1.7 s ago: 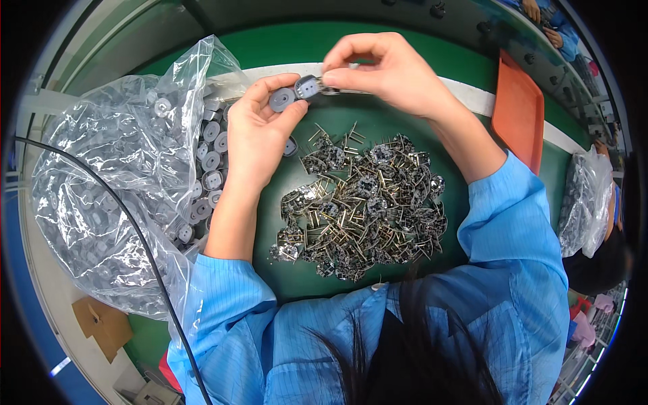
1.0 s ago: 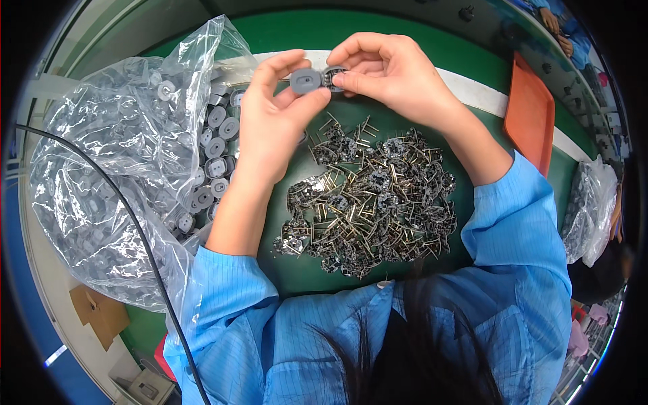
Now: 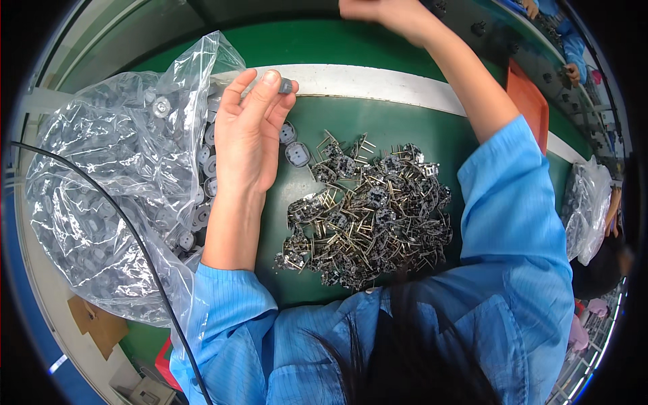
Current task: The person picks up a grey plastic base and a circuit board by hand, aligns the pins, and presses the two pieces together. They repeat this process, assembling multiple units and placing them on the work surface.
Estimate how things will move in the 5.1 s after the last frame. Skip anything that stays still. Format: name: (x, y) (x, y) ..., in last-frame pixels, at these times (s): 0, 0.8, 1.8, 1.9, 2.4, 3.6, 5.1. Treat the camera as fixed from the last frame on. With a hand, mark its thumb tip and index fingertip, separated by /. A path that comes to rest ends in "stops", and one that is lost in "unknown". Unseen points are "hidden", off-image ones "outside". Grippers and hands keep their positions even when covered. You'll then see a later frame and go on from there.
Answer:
grey plastic base: (283, 86) (315, 90) (323, 102) (321, 102) (334, 110) hidden hidden
round circuit board with pins: hidden (376, 117) (328, 101) (326, 102) (340, 107) hidden hidden
grey plastic base: hidden hidden hidden hidden hidden (296, 121) (322, 99)
grey plastic base: hidden hidden hidden hidden hidden (286, 141) (297, 105)
left hand: (261, 76)/(266, 69) (335, 107)/(323, 72) (342, 112)/(323, 90) (337, 113)/(323, 91) (342, 121)/(334, 98) (297, 140)/(280, 127) (307, 99)/(313, 84)
right hand: (340, 13)/(342, 12) (377, 123)/(365, 114) (340, 96)/(346, 86) (338, 99)/(345, 88) (344, 116)/(342, 96) (321, 133)/(312, 124) (331, 85)/(328, 77)

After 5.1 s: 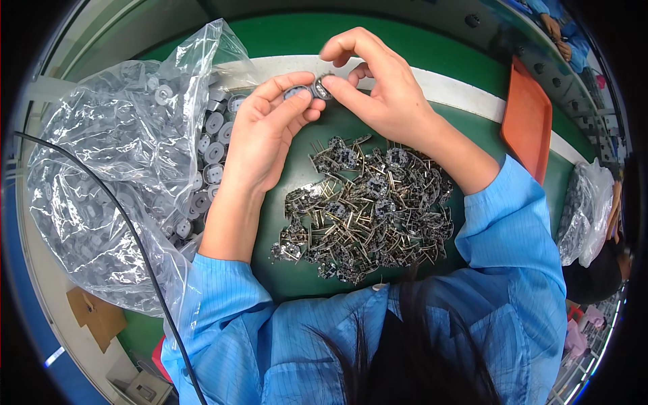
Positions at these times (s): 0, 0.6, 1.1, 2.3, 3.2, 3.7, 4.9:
grey plastic base: (295, 95) (303, 99) (302, 96) (302, 85) (322, 103) (324, 103) hidden
left hand: (304, 90)/(311, 75) (316, 98)/(322, 83) (313, 95)/(315, 78) (310, 89)/(301, 69) (335, 115)/(321, 86) (336, 116)/(328, 86) (230, 123)/(234, 101)
right hand: (328, 75)/(326, 67) (333, 83)/(329, 79) (339, 96)/(333, 81) (380, 146)/(362, 145) (331, 100)/(328, 89) (326, 96)/(329, 75) outside

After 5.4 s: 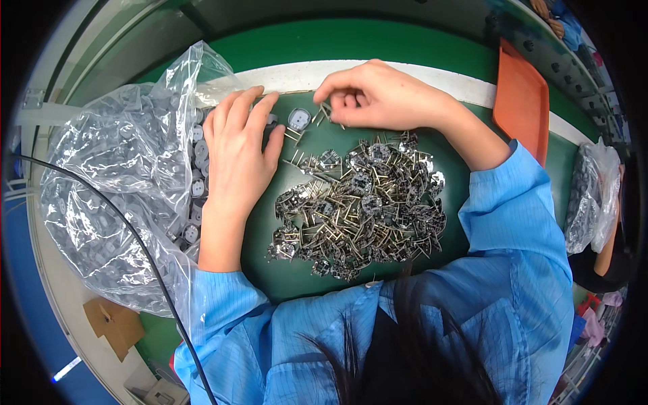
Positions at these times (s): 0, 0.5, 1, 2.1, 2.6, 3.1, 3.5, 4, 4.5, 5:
grey plastic base: (299, 119) (305, 109) (313, 110) (303, 111) (309, 111) (314, 111) (313, 108) (336, 2) hidden hidden
round circuit board with pins: (325, 110) (344, 87) (354, 92) (302, 105) (311, 107) (315, 107) (317, 105) (337, 1) hidden hidden
grey plastic base: hidden (276, 118) (300, 117) (284, 110) (286, 112) (287, 114) (285, 115) (279, 100) (278, 110) (297, 102)
round circuit board with pins: hidden (326, 99) (326, 99) (326, 99) (326, 99) (326, 99) (326, 99) (326, 99) (326, 99) (312, 119)
grey plastic base: hidden hidden hidden (278, 128) (276, 130) (279, 132) (278, 131) (284, 133) (272, 125) (260, 117)
left hand: (277, 128)/(277, 97) (300, 115)/(281, 93) (315, 125)/(303, 104) (312, 119)/(297, 97) (317, 124)/(306, 98) (323, 126)/(310, 98) (317, 121)/(306, 96) (290, 110)/(291, 81) (293, 111)/(296, 86) (281, 99)/(276, 91)
right hand: (341, 120)/(321, 107) (346, 96)/(352, 85) (363, 86)/(352, 76) (315, 102)/(312, 92) (321, 104)/(325, 95) (315, 101)/(320, 92) (319, 106)/(315, 91) (335, 2)/outside (315, 7)/(321, 3) (310, 109)/(300, 104)

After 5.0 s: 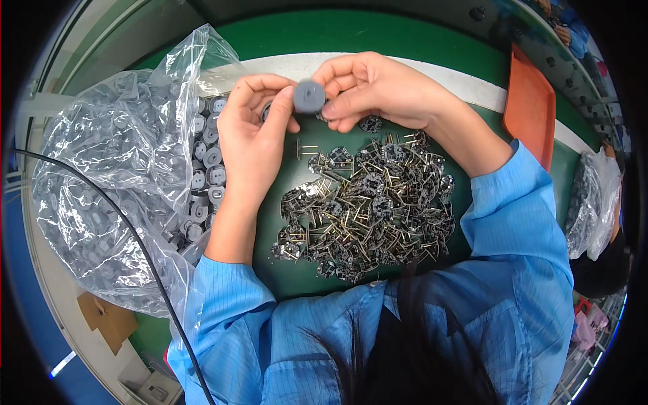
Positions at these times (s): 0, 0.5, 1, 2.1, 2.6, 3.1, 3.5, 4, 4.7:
grey plastic base: (309, 97) (317, 96) (316, 104) (317, 105) (323, 27) hidden hidden hidden hidden
round circuit board with pins: (324, 115) (332, 111) (310, 91) (318, 102) (324, 26) hidden hidden hidden hidden
grey plastic base: (268, 111) (276, 118) (277, 120) (291, 122) (283, 113) (279, 97) (300, 91) (301, 104) (309, 100)
round circuit board with pins: (342, 99) (342, 99) (342, 99) (342, 99) (342, 99) (342, 99) (345, 98) (302, 103) (312, 91)
left hand: (292, 92)/(287, 84) (308, 111)/(315, 80) (308, 104)/(303, 78) (336, 118)/(310, 94) (305, 113)/(287, 79) (282, 107)/(268, 67) (308, 103)/(308, 71) (320, 108)/(299, 83) (327, 112)/(300, 81)
right hand: (324, 105)/(312, 99) (329, 95)/(323, 101) (315, 80)/(311, 71) (322, 94)/(327, 82) (336, 27)/(328, 19) outside (352, 98)/(334, 96) (308, 104)/(305, 97) (314, 85)/(316, 83)

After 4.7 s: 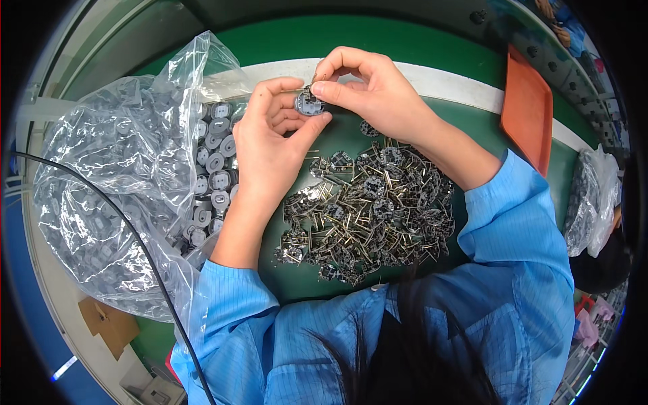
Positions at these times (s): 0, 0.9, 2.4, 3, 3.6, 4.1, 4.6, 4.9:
grey plastic base: (309, 104) (311, 100) (312, 102) (314, 110) (311, 112) (313, 112) (329, 101) (330, 103)
round circuit board with pins: (312, 95) (328, 83) (331, 125) hidden hidden hidden hidden hidden
left hand: (326, 115)/(299, 85) (317, 109)/(307, 84) (313, 105)/(309, 84) (314, 109)/(315, 92) (311, 116)/(315, 103) (315, 114)/(319, 105) (334, 111)/(337, 99) (318, 107)/(327, 97)
right hand: (314, 90)/(315, 87) (327, 76)/(329, 77) (330, 92)/(324, 88) (329, 104)/(320, 97) (326, 122)/(318, 101) (328, 124)/(319, 103) (346, 109)/(340, 95) (342, 103)/(337, 83)

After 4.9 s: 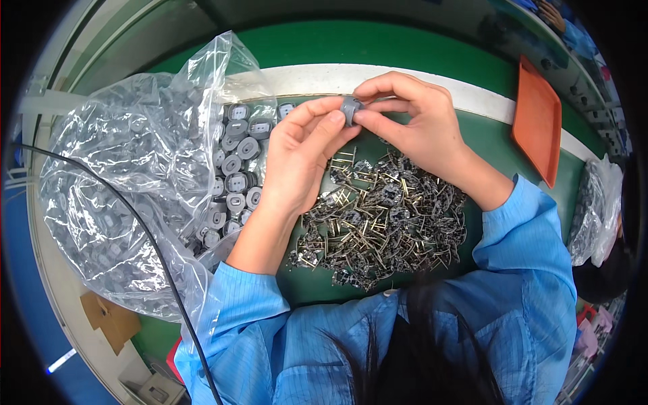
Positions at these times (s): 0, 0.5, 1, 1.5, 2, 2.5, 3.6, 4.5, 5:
grey plastic base: (350, 110) (347, 116) (349, 120) (311, 100) (328, 109) (332, 116) (310, 101) (323, 116) (335, 110)
round circuit board with pins: hidden hidden hidden (348, 153) (347, 105) (346, 109) (357, 148) stops
small white plastic insert: hidden hidden hidden hidden hidden hidden (349, 90) (337, 109) (338, 108)
left hand: (338, 114)/(347, 103) (351, 131)/(341, 92) (353, 134)/(346, 99) (325, 115)/(311, 81) (336, 121)/(323, 94) (340, 127)/(330, 102) (295, 93)/(311, 86) (294, 87)/(336, 99) (307, 89)/(343, 102)
right hand: (362, 110)/(358, 91) (363, 122)/(351, 103) (361, 125)/(350, 105) (364, 154)/(355, 148) (359, 99)/(347, 105) (354, 105)/(351, 116) (356, 89)/(353, 71) (344, 114)/(344, 107) (348, 110)/(343, 99)

